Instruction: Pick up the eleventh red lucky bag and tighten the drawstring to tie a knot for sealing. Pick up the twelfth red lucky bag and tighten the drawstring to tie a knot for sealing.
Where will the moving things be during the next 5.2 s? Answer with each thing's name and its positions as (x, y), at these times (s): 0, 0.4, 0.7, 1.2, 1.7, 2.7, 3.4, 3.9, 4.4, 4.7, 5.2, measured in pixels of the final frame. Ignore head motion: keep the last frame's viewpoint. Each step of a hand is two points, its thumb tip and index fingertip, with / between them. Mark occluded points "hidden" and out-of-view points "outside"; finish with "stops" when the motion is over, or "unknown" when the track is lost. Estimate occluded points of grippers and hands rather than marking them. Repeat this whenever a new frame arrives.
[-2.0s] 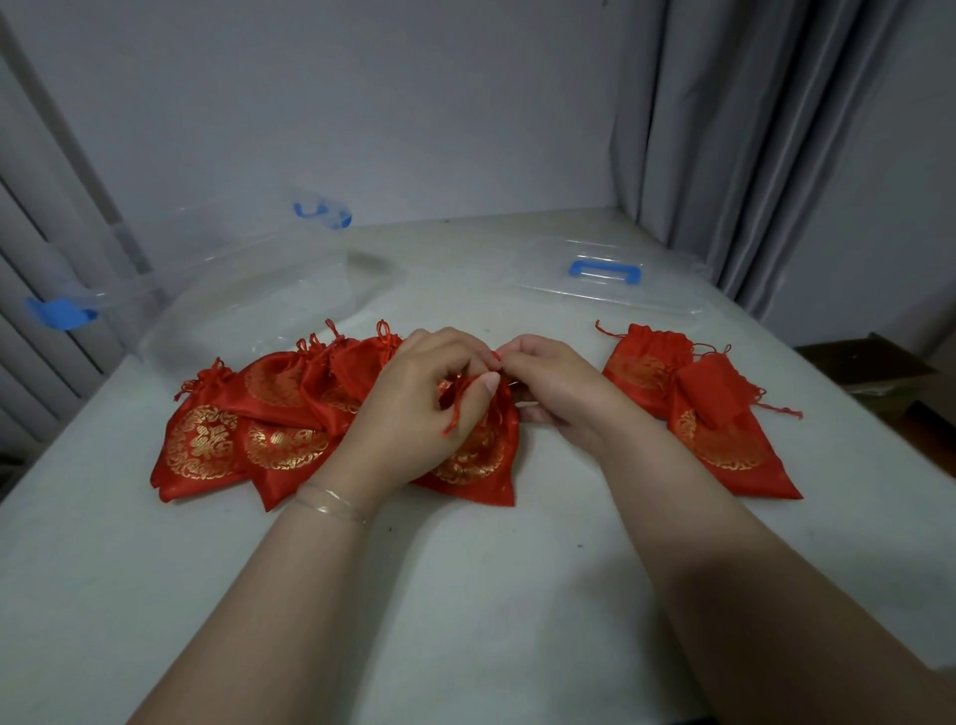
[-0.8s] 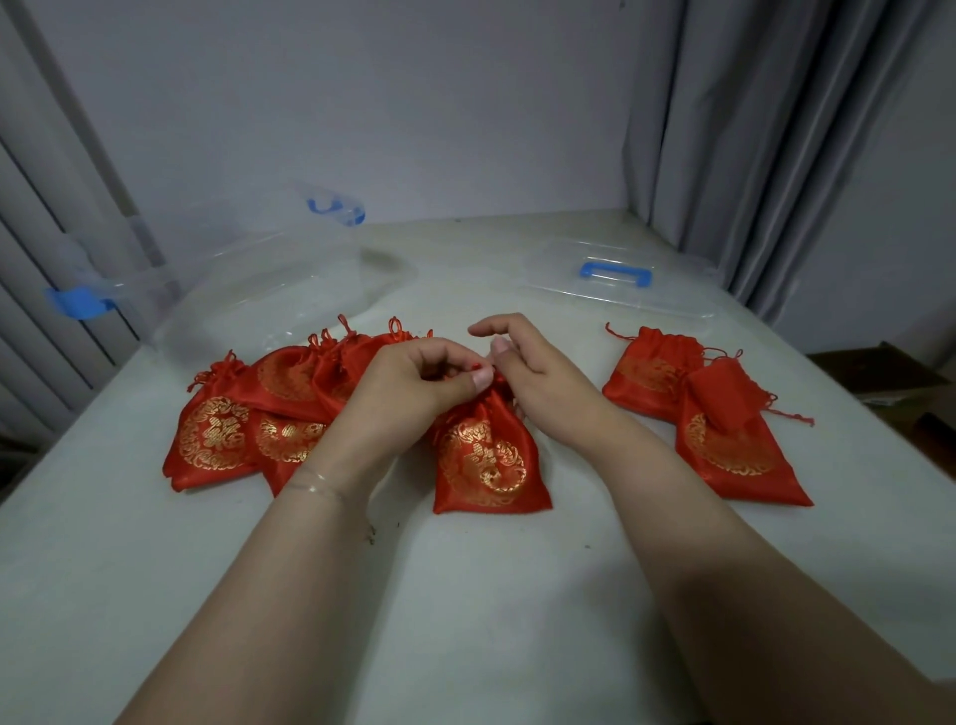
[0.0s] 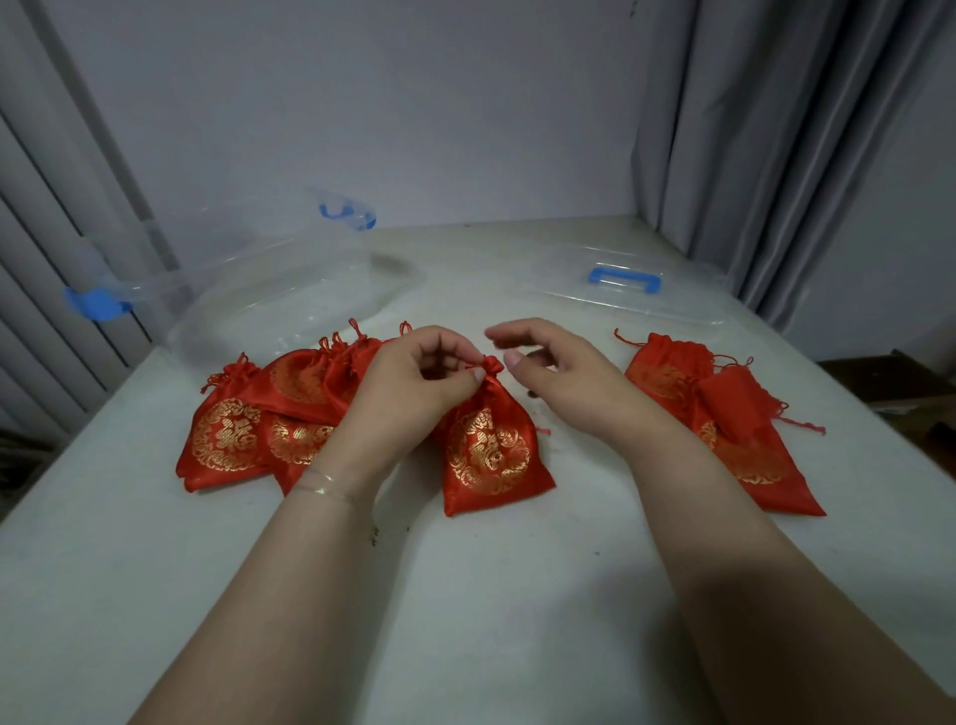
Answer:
red satin bag with gold emblem: (491, 447) (492, 447) (489, 446) (471, 447) (480, 450) (431, 378) (402, 346) stops
red satin bag with gold emblem: (668, 375) (668, 375) (668, 375) (668, 375) (668, 375) (674, 360) (457, 364) (495, 423) (499, 410) (515, 403) (565, 432)
left hand: (481, 375)/(482, 363) (471, 363)/(482, 349) (467, 368)/(477, 363) (483, 365)/(482, 363) (485, 370)/(481, 370) (408, 379)/(380, 345) (430, 332)/(462, 356) (473, 339)/(501, 366) (443, 322)/(461, 378) (450, 313)/(475, 374) (490, 327)/(532, 373)
right hand: (500, 355)/(486, 345) (487, 360)/(490, 365) (484, 359)/(488, 363) (499, 370)/(479, 358) (507, 368)/(502, 369) (630, 387)/(632, 359) (451, 398)/(436, 368) (500, 334)/(513, 376) (539, 309)/(506, 312) (584, 304)/(553, 329) (540, 355)/(520, 374)

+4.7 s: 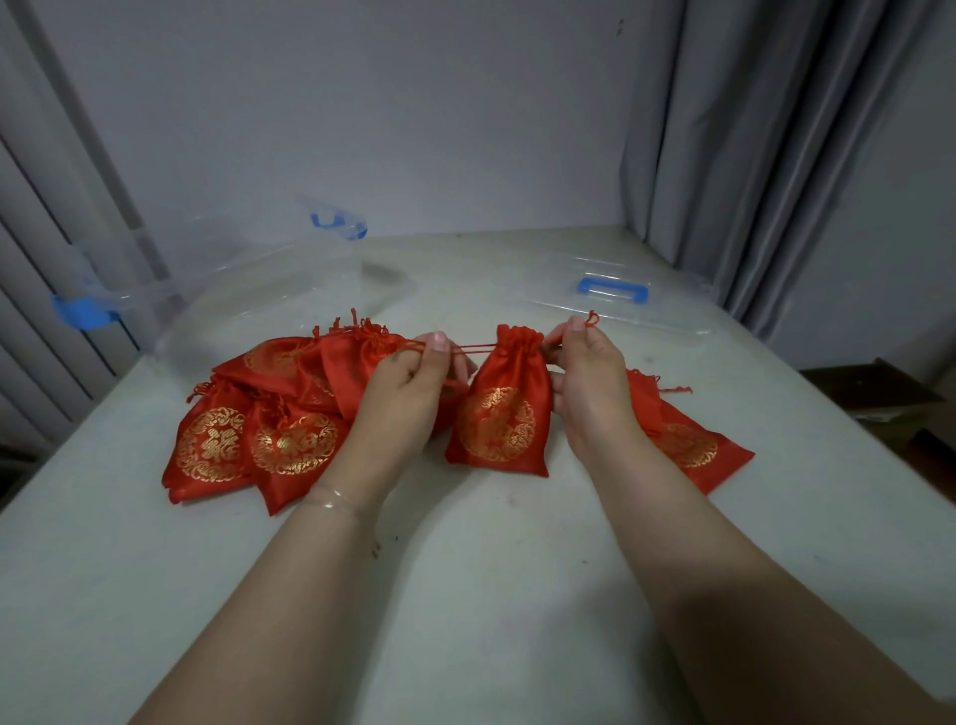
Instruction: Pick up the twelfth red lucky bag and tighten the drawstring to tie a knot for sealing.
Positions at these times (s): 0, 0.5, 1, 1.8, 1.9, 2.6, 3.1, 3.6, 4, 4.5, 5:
red satin bag with gold emblem: (502, 413) (551, 441) (517, 447) (505, 456) (508, 458) (500, 441) (488, 435) (499, 448) (500, 448) (507, 439) (507, 448)
left hand: (439, 323)/(464, 383) (477, 338)/(519, 383) (458, 350)/(477, 393) (466, 392)/(483, 393) (473, 392)/(487, 395) (485, 375)/(496, 365) (461, 378)/(454, 365) (462, 373)/(471, 361) (470, 375)/(477, 369) (487, 379)/(477, 398) (486, 357)/(499, 383)
right hand: (571, 314)/(541, 338) (529, 365)/(509, 383) (520, 348)/(512, 379) (484, 345)/(456, 330) (483, 352)/(457, 335) (488, 345)/(495, 366) (496, 360)/(525, 388) (485, 364)/(465, 355) (490, 378)/(478, 371) (510, 365)/(508, 364) (495, 376)/(490, 380)

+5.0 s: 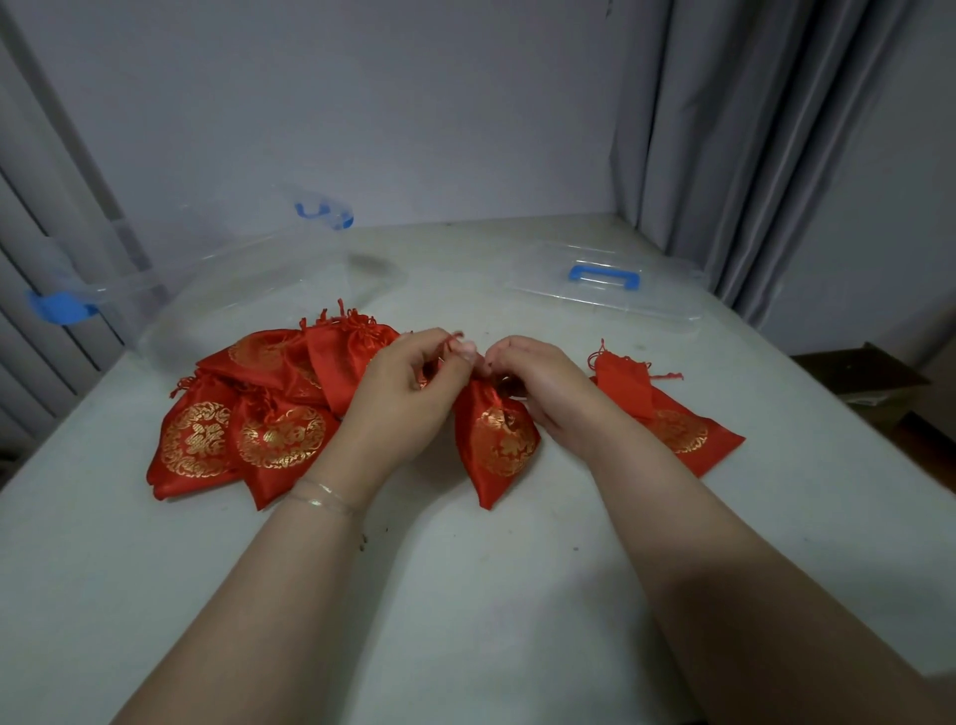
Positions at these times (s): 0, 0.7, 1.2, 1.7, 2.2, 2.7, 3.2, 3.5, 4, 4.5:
red satin bag with gold emblem: (496, 437) (472, 442) (486, 440) (486, 443) (480, 432) (484, 435) (481, 440) (484, 439) (470, 445) (469, 447)
left hand: (475, 346)/(488, 372) (461, 382)/(459, 375) (467, 374)/(466, 369) (464, 371)/(467, 370) (440, 363)/(440, 355) (444, 369)/(446, 358) (452, 372)/(450, 363) (458, 371)/(453, 353) (441, 369)/(458, 359) (462, 361)/(462, 350)
right hand: (485, 365)/(480, 369) (458, 373)/(450, 366) (474, 357)/(463, 363) (471, 359)/(444, 358) (459, 361)/(478, 384) (466, 387)/(483, 421) (481, 381)/(489, 412) (477, 362)/(454, 358) (466, 357)/(465, 364) (475, 363)/(460, 354)

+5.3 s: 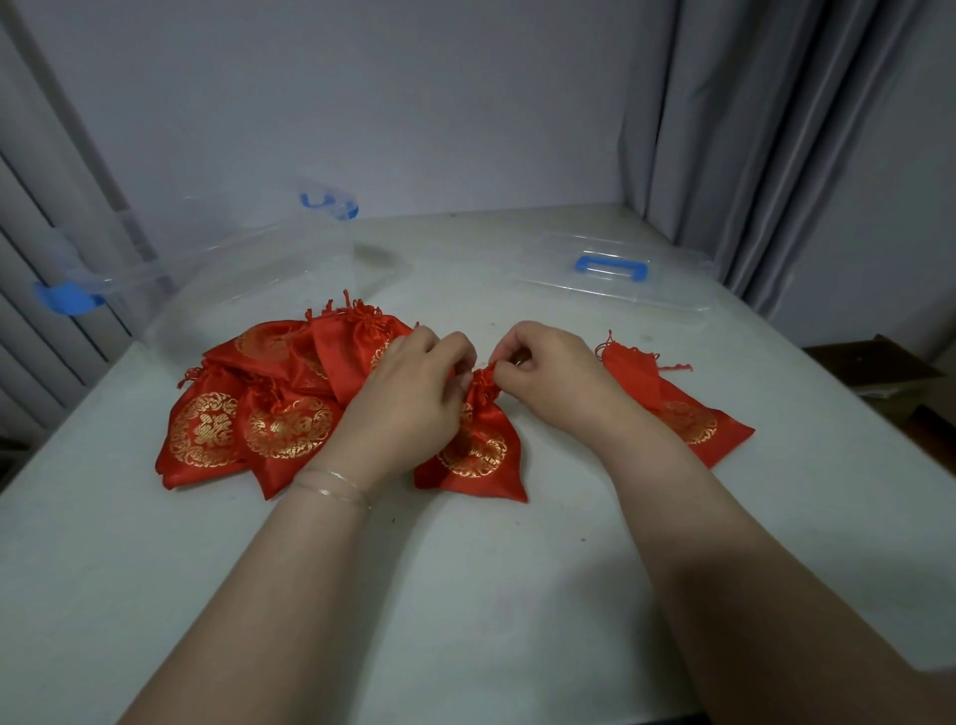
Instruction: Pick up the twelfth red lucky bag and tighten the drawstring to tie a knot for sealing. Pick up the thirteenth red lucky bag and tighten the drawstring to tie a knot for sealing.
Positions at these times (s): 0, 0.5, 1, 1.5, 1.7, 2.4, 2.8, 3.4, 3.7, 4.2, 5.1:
red satin bag with gold emblem: (476, 444) (469, 431) (423, 400) (415, 416) stops
small plain red pouch: (632, 372) (632, 372) (576, 363) (523, 355) (489, 378) (458, 385) (452, 391) (476, 381) (447, 401) (475, 441) (475, 400)
red satin bag with gold emblem: (689, 422) (689, 422) (703, 421) (602, 415) (535, 412) stops
left hand: (465, 373)/(467, 368) (448, 351)/(446, 365) (393, 315)/(380, 305) (479, 341)/(500, 360) (459, 322)/(502, 357) (427, 318)/(461, 335) (402, 308)/(424, 357) (407, 285)/(452, 319) (411, 299)/(448, 334) (508, 398)/(505, 403) (467, 366)/(461, 358)
right hand: (496, 366)/(489, 363) (502, 337)/(500, 328) (596, 368)/(606, 345) (538, 322)/(519, 302) (463, 354)/(453, 337) (489, 322)/(481, 344) (509, 309)/(522, 335) (511, 322)/(548, 345) (501, 320)/(541, 343) (482, 308)/(478, 333) (476, 343)/(500, 369)

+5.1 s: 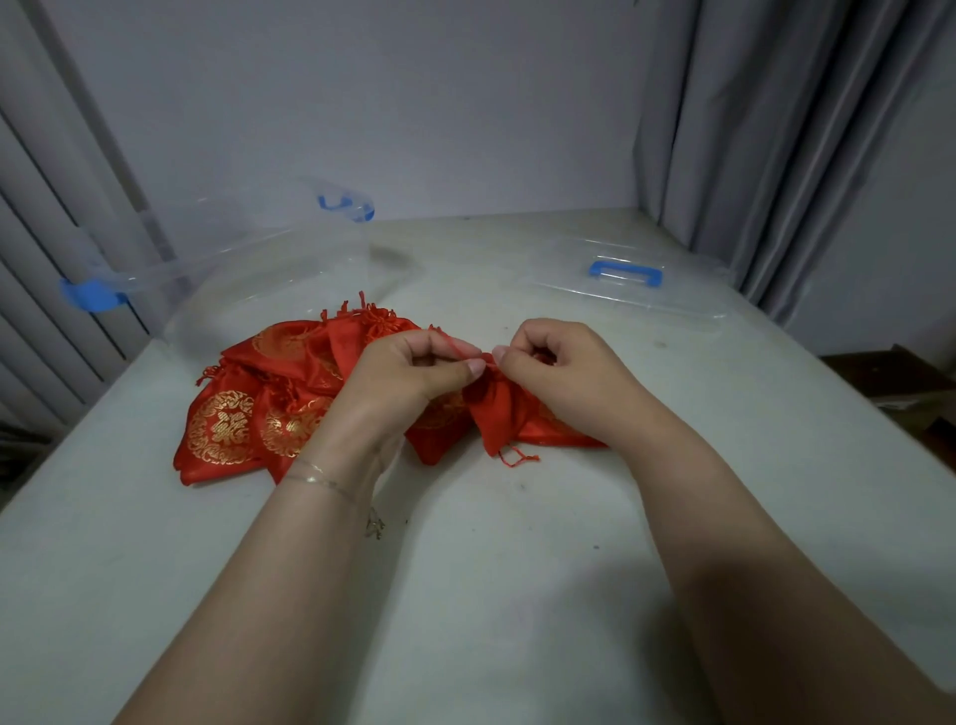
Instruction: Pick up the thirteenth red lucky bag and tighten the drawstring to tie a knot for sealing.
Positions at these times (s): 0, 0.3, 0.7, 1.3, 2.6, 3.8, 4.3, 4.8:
small plain red pouch: (494, 405) (488, 413) (493, 401) (487, 408) (488, 384) (484, 385) (482, 396) (495, 419)
left hand: (483, 369)/(477, 362) (484, 362)/(479, 349) (460, 359)/(468, 344) (481, 354)/(485, 350) (477, 322)/(479, 349) (465, 310)/(475, 342) (456, 315)/(467, 348) (487, 372)/(489, 372)
right hand: (492, 347)/(516, 373) (496, 368)/(482, 367) (480, 365)/(478, 368) (495, 360)/(479, 351) (509, 347)/(505, 353) (496, 342)/(492, 341) (505, 343)/(496, 335) (475, 354)/(466, 340)

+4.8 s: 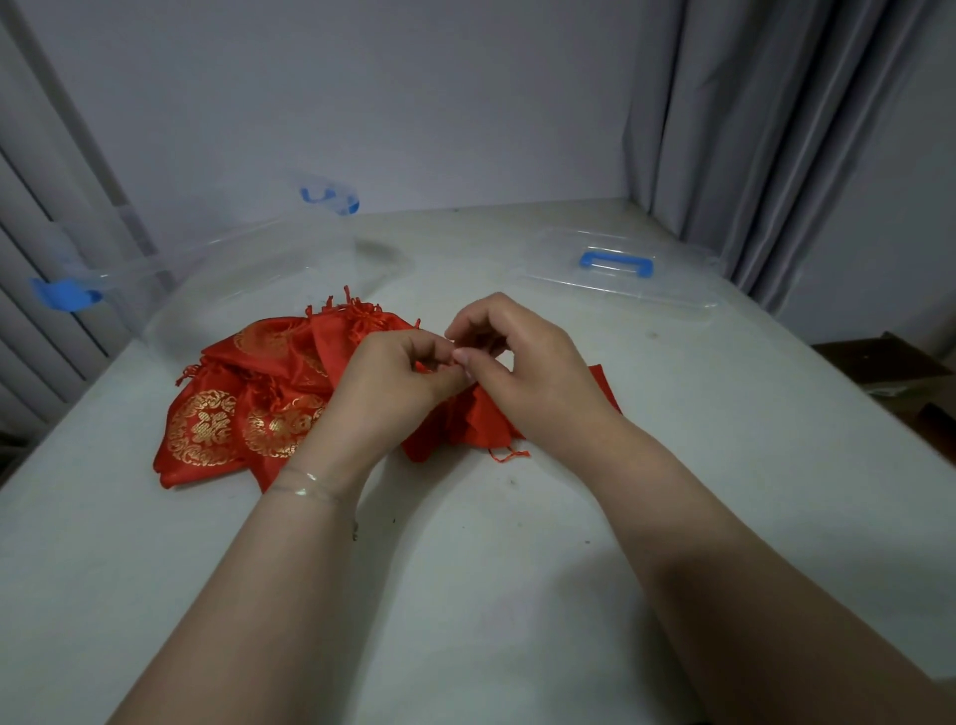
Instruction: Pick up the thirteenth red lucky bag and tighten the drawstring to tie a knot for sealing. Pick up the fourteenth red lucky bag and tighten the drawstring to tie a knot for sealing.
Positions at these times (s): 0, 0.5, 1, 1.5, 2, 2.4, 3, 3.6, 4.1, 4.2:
small plain red pouch: (482, 414) (494, 391) (488, 393) (491, 389) (484, 393) (482, 403) (482, 415) (501, 393) (425, 375) (427, 369)
red satin bag with gold emblem: (600, 389) (600, 389) (600, 389) (600, 389) (600, 389) (600, 389) (600, 389) (600, 389) (513, 392) (515, 378)
left hand: (474, 366)/(475, 366) (461, 341)/(471, 346) (454, 360)/(450, 352) (457, 344)/(456, 335) (451, 361)/(457, 356) (463, 345)/(472, 333) (469, 351)/(463, 358) (490, 367)/(499, 374) (431, 379)/(412, 339) (435, 375)/(421, 336)
right hand: (461, 348)/(450, 334) (476, 330)/(475, 358) (465, 351)/(465, 336) (470, 332)/(474, 365) (462, 341)/(475, 369) (478, 344)/(462, 345) (491, 350)/(489, 355) (506, 324)/(499, 323) (503, 409)/(494, 382) (528, 380)/(513, 361)

